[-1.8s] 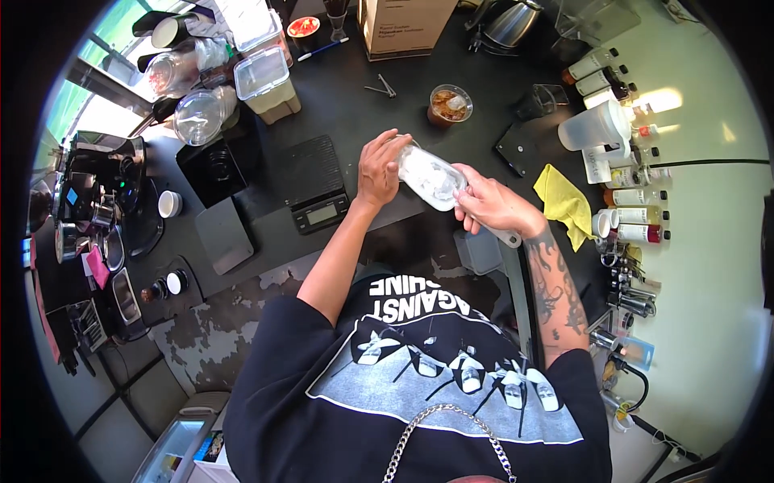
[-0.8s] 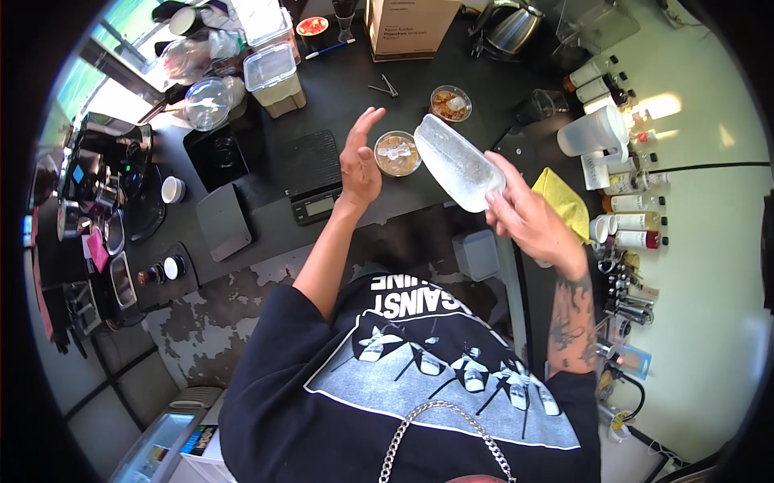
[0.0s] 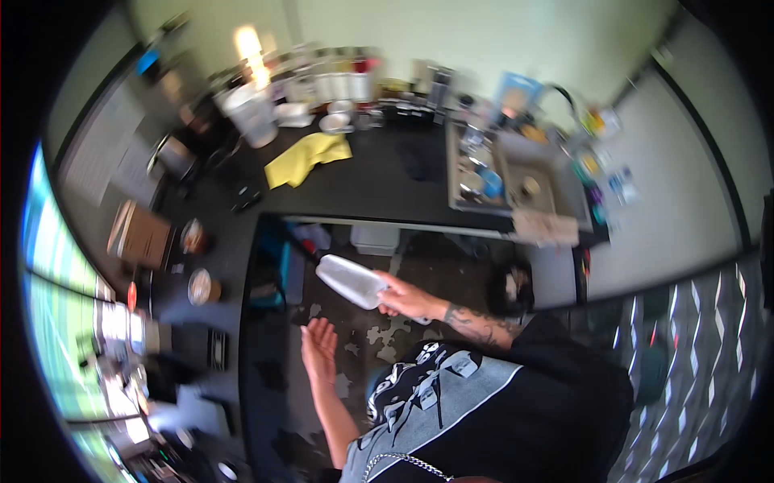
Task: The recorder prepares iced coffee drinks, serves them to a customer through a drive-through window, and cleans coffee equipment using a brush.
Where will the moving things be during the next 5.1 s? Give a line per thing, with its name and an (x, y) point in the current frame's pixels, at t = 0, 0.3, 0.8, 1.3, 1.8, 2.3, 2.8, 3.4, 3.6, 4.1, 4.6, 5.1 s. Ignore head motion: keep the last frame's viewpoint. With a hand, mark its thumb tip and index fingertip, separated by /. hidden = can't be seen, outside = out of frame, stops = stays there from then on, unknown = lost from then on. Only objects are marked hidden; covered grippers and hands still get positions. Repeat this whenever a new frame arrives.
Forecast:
clear plastic ice scoop: (354, 283) (510, 231) (552, 199) (554, 190) (550, 194) (553, 192) (555, 188) (555, 188) (558, 188) (543, 173) (544, 160) (545, 164)
black gooseneck faucet: (556, 97) (556, 97) (567, 99) (542, 104) (563, 102) stops
left hand: (301, 327)/(316, 318) (389, 290)/(391, 289) (545, 136)/(539, 124) (535, 147)/(533, 142) (530, 169)/(535, 178) (543, 168)/(543, 174) (536, 166)/(535, 172) (538, 165)/(536, 167) (539, 164)/(538, 168) (532, 144)/(532, 149) (520, 151)/(517, 155) (541, 164)/(519, 152)
right hand: (379, 295)/(371, 273) (506, 258)/(520, 235) (552, 228)/(557, 212) (563, 212)/(560, 199) (561, 215)/(557, 204) (563, 213)/(562, 202) (563, 211)/(570, 192) (571, 215)/(566, 191) (575, 215)/(568, 192) (561, 200)/(562, 194) (559, 180)/(564, 181) (549, 186)/(555, 190)

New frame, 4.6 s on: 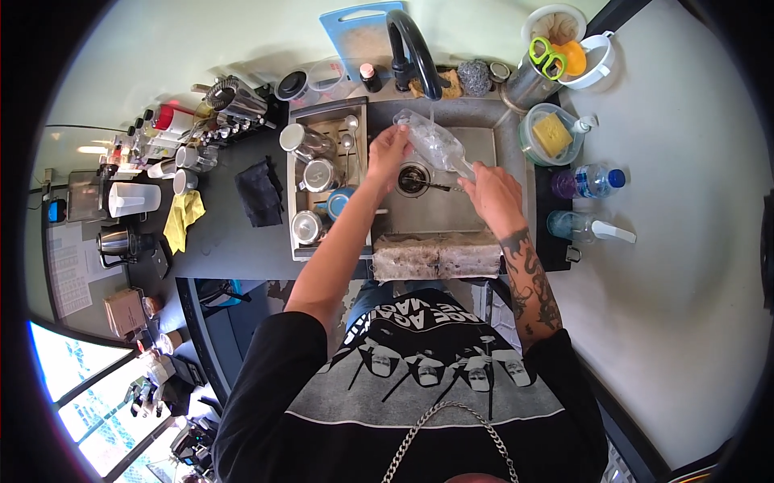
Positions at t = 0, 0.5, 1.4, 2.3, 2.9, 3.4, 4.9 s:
clear plastic ice scoop: (437, 145) (445, 144) (442, 139) (452, 138) (469, 138) (449, 138) (468, 193)
left hand: (403, 127)/(409, 127) (451, 135)/(417, 116) (468, 171)/(453, 141) (469, 168)/(455, 148) (497, 179)/(477, 141) (458, 168)/(448, 155) (415, 120)/(416, 111)
right hand: (463, 180)/(477, 176) (448, 186)/(464, 188) (457, 203)/(442, 212) (456, 197)/(441, 214) (483, 184)/(465, 206) (464, 189)/(449, 213) (492, 228)/(509, 224)

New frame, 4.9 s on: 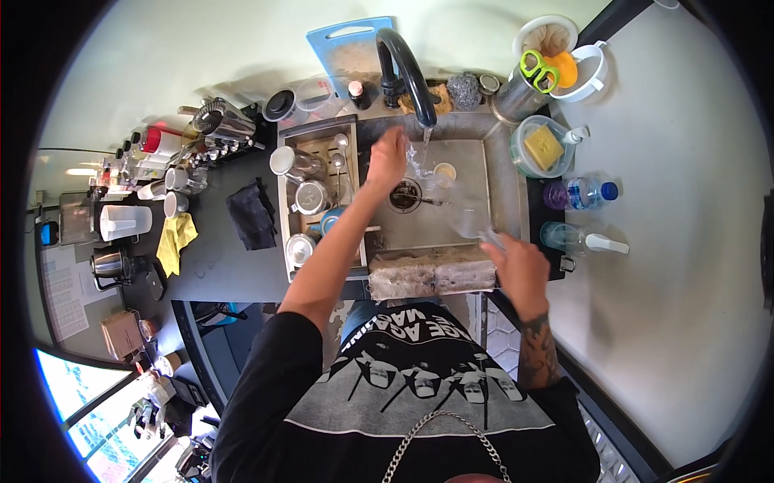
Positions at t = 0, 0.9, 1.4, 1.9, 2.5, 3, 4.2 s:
clear plastic ice scoop: (460, 210) (529, 206) (535, 192) (328, 289) outside outside hidden
left hand: (402, 137)/(402, 128) (364, 154)/(371, 149) (480, 220)/(478, 203) (315, 354)/(332, 355) outside outside outside
right hand: (484, 245)/(501, 238) (497, 265)/(488, 260) (501, 248)/(490, 248) (351, 318)/(368, 324) outside outside outside

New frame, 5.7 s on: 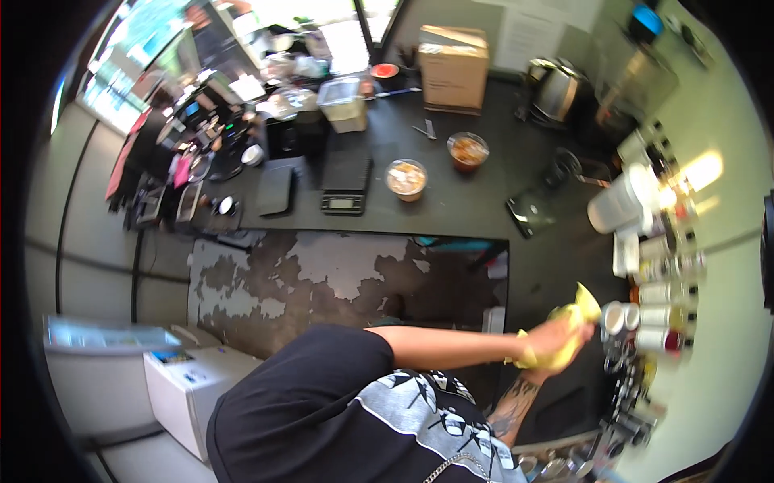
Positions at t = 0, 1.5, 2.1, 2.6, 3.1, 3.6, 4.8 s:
clear plastic cup lid: hidden (369, 163) (406, 188) stops
yellow cleaning cloth: (559, 334) (554, 256) stops
left hand: (585, 331)/(589, 325) (369, 177)/(371, 138) (408, 207)/(410, 155) (391, 199)/(394, 171) (414, 202)/(401, 165) (410, 206)/(398, 163) (411, 211)/(399, 164)
right hand: (554, 307)/(544, 290) (455, 199)/(450, 202) (424, 196)/(426, 197) (411, 214)/(418, 216) (434, 187)/(434, 185) (430, 190)/(432, 188) (429, 193)/(434, 186)

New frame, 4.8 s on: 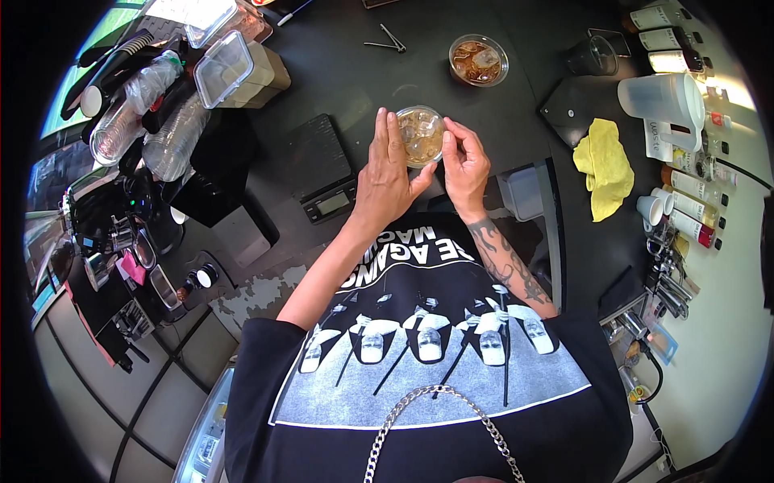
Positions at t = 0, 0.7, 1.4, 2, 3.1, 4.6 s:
plastic cup of milky coffee: (418, 136) (424, 136) (416, 137) (415, 139) (413, 140) (391, 122)
clear plastic cup lid: (418, 135) (424, 133) (416, 134) (415, 137) (413, 138) (391, 119)
left hand: (431, 167)/(387, 112) (423, 165)/(390, 114) (435, 153)/(408, 104) (435, 154)/(412, 107) (432, 156)/(409, 108) (192, 137)/(147, 163)
right hand: (446, 134)/(447, 120) (441, 150)/(453, 139) (441, 139)/(439, 134) (439, 128)/(431, 129) (433, 130)/(428, 124) (488, 105)/(503, 91)

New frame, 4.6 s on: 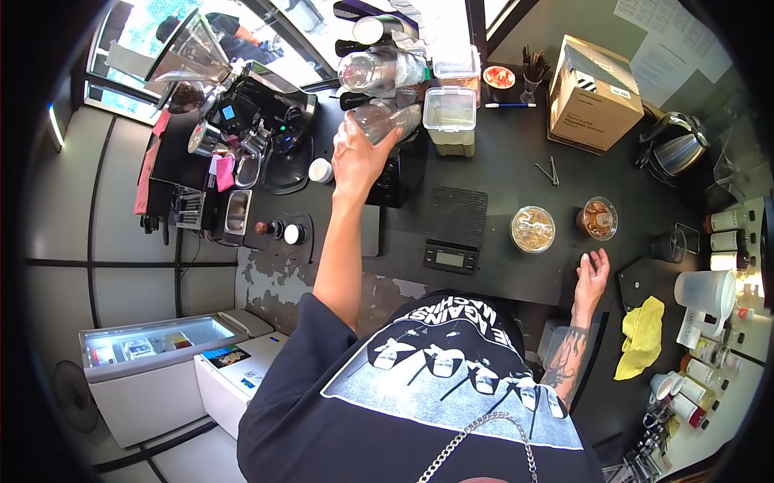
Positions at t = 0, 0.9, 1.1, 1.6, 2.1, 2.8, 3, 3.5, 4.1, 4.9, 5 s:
plastic cup of dark iced coffee: (596, 219) (593, 220) (590, 237) (588, 260) stops
clear plastic cup lid: (368, 124) (581, 213) (593, 235) (583, 257) stops
left hand: (400, 132)/(346, 114) (574, 244)/(589, 191) (584, 256)/(600, 213) (566, 283)/(587, 230) (562, 284)/(564, 238) (575, 287)/(577, 235) (581, 285)/(583, 238) stops
right hand: (586, 255)/(600, 250) (571, 229)/(598, 211) (566, 246)/(594, 222) (573, 279)/(582, 255) (586, 270)/(588, 264) (586, 276)/(589, 263) (584, 276)/(587, 262) (593, 264)/(593, 257) (594, 262)/(593, 248) (592, 261)/(586, 241) (591, 264)/(586, 244)

